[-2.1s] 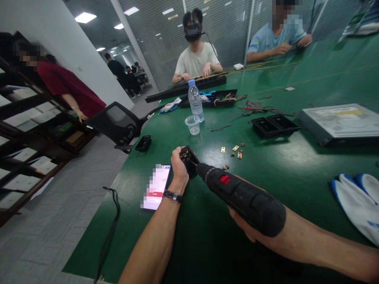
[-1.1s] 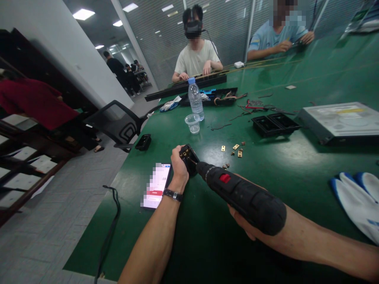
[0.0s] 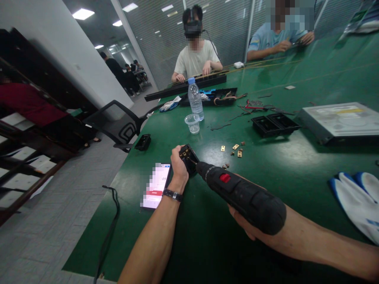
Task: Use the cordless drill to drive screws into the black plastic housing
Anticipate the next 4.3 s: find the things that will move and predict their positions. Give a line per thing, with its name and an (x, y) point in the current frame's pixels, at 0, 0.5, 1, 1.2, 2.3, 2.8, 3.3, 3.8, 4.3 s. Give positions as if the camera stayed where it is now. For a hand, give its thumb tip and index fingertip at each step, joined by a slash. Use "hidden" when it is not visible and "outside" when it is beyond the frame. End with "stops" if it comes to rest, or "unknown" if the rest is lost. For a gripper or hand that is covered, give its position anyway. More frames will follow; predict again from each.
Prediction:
right hand: (226, 217)/(211, 184) (227, 216)/(212, 193) stops

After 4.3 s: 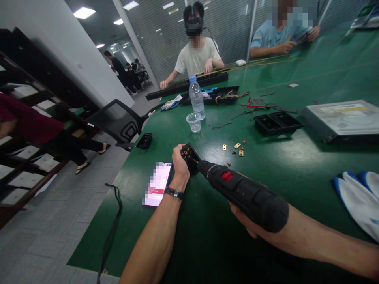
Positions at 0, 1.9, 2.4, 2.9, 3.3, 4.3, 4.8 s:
black and red cordless drill: (245, 195) (247, 190) (247, 189) (251, 180) (242, 185) (250, 180) (248, 181)
right hand: (232, 214)/(219, 186) (228, 206)/(231, 208) (224, 204)/(233, 212) (231, 197)/(239, 208) (218, 202)/(230, 210) (227, 204)/(234, 206) (226, 207)/(225, 195)

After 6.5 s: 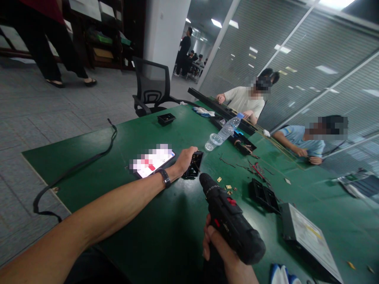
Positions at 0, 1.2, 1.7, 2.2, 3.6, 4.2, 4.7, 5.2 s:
right hand: (203, 219)/(201, 208) (205, 221)/(201, 223) (204, 221)/(200, 222) unknown

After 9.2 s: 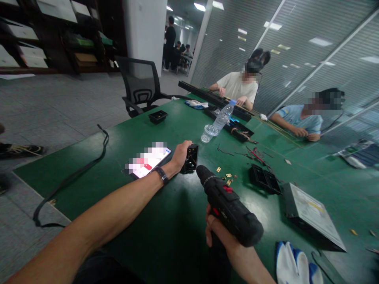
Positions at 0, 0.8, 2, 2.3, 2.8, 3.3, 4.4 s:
black and red cordless drill: (230, 207) (229, 206) (231, 209) (230, 208) (230, 209) (230, 209) (226, 214)
right hand: (206, 211)/(205, 214) (206, 212)/(205, 215) (207, 214)/(205, 216) (206, 215)/(206, 217) (207, 215)/(206, 217) (207, 215)/(205, 217) (206, 227)/(208, 224)

